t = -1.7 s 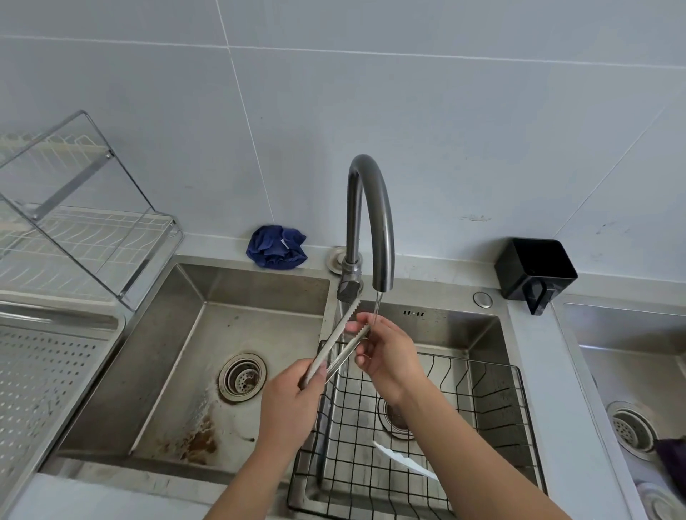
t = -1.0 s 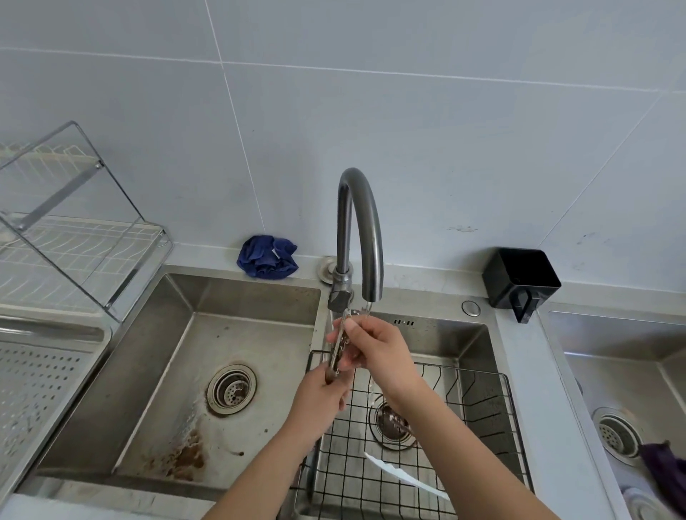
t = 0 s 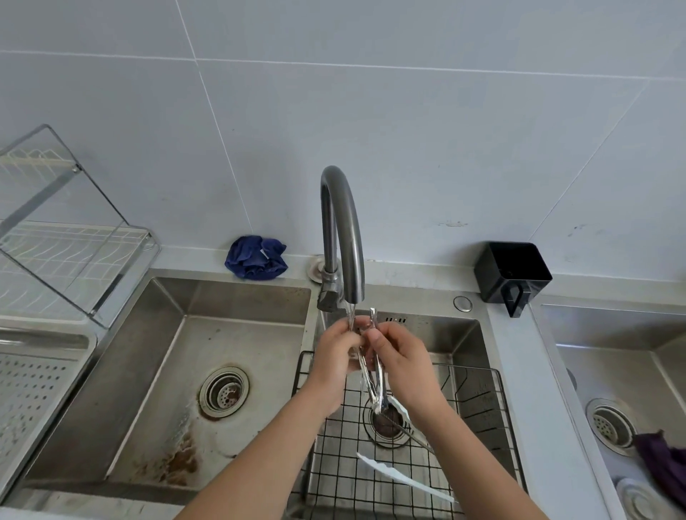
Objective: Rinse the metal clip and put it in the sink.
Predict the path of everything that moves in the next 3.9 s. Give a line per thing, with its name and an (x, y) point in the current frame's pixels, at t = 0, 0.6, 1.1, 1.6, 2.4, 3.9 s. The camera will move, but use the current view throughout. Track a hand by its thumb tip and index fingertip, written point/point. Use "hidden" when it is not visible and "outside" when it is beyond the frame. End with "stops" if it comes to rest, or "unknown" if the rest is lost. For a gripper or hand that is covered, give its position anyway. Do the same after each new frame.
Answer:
steel tongs: (373, 373) (359, 394) (347, 364) (360, 356) (362, 420) (372, 429)
left hand: (366, 340)/(377, 330) (344, 318)/(360, 342) (321, 306)/(332, 304) (324, 356)/(324, 346) (320, 433)/(310, 384) (312, 431)/(304, 383)
right hand: (371, 331)/(364, 342) (363, 362)/(354, 367) (345, 315)/(338, 324) (345, 376)/(352, 372) (371, 423)/(373, 403) (357, 338)/(358, 354)

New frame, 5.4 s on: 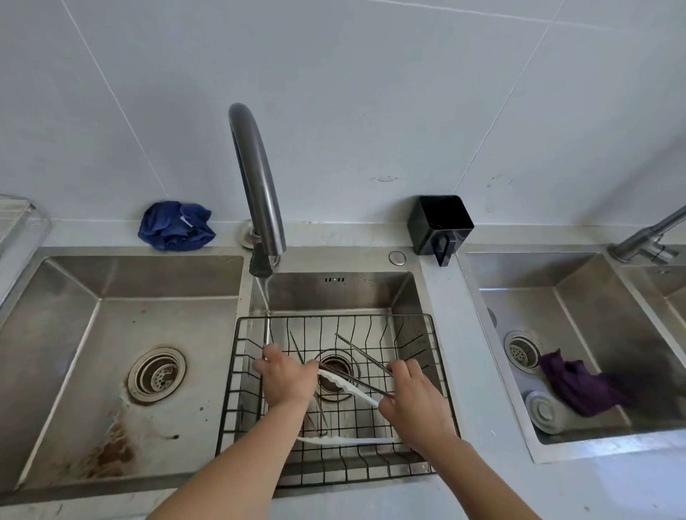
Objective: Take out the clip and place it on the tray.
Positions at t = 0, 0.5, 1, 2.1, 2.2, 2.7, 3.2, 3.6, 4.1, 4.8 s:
steel tongs: (304, 388) (285, 377) (45, 425) outside outside outside outside stops
steel tongs: (377, 377) (360, 359) (174, 370) outside outside outside outside outside stops
left hand: (315, 364)/(277, 353) (290, 350)/(244, 314) (42, 401)/outside outside outside outside outside outside (148, 392)/(140, 342) (266, 417)/(253, 375)
right hand: (387, 392)/(388, 369) (373, 386)/(376, 355) (201, 390)/(202, 351) outside outside outside outside outside (247, 405)/(264, 370) (367, 438)/(357, 372)

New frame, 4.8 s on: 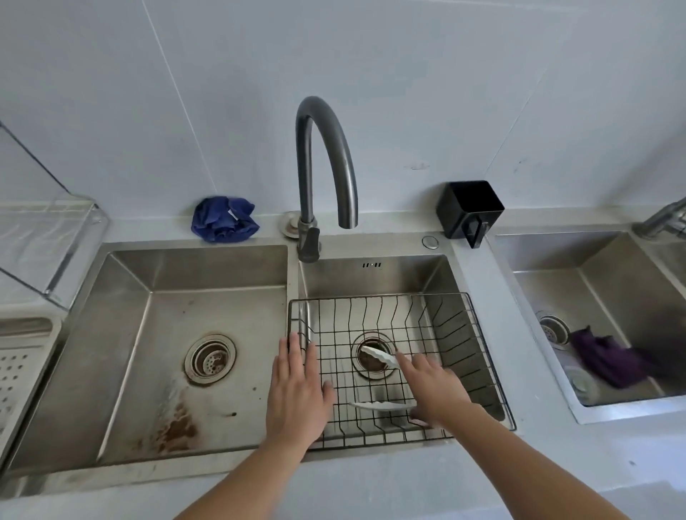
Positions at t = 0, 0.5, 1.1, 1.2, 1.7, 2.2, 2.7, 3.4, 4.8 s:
white-tipped tongs: (394, 384) (390, 353) (222, 338) (183, 343) outside outside outside outside outside
left hand: (323, 389)/(307, 352) (322, 379)/(305, 339) (142, 402)/(102, 364) (83, 419)/(35, 379) outside outside outside outside outside
right hand: (415, 408)/(400, 349) (397, 386)/(399, 331) (233, 380)/(233, 310) (190, 386)/(195, 314) outside outside outside outside outside

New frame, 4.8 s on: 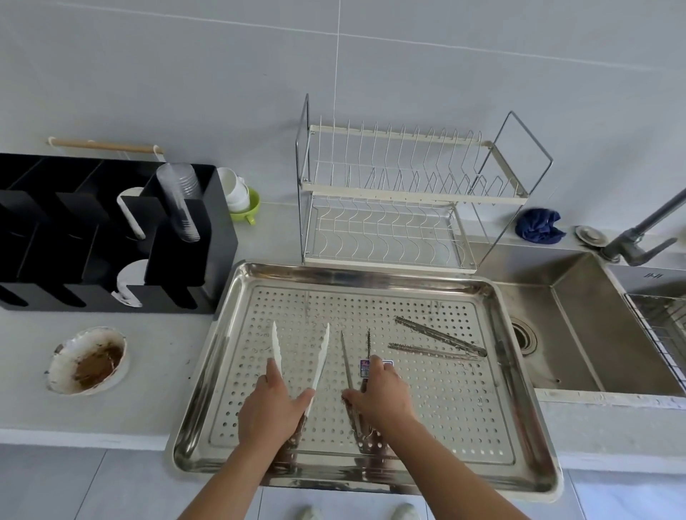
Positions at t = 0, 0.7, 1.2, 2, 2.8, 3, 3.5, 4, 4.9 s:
steel tongs: (437, 343) (437, 343) (437, 343) (409, 378) (403, 390) stops
left hand: (312, 383)/(266, 351) (315, 384)/(269, 355) (295, 372)/(270, 360) (267, 384)/(266, 365) (271, 382)/(267, 364) (277, 378)/(267, 358) (293, 382)/(279, 352) (291, 389)/(279, 354) (289, 391)/(269, 357)
right hand: (344, 388)/(369, 365) (338, 394)/(368, 374) (379, 359)/(407, 345) (405, 386)/(427, 388) (392, 393)/(420, 391) (399, 386)/(414, 377) (370, 399)/(373, 388) (368, 402)/(374, 393) (398, 398)/(419, 385)

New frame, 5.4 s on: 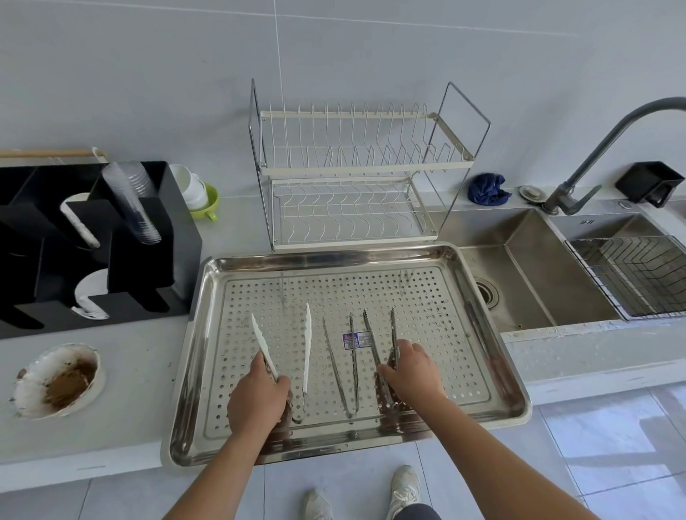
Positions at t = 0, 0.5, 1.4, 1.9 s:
right hand: (381, 362)/(398, 348) (378, 362)/(396, 348) (356, 392)/(360, 391) (358, 392)/(358, 393)

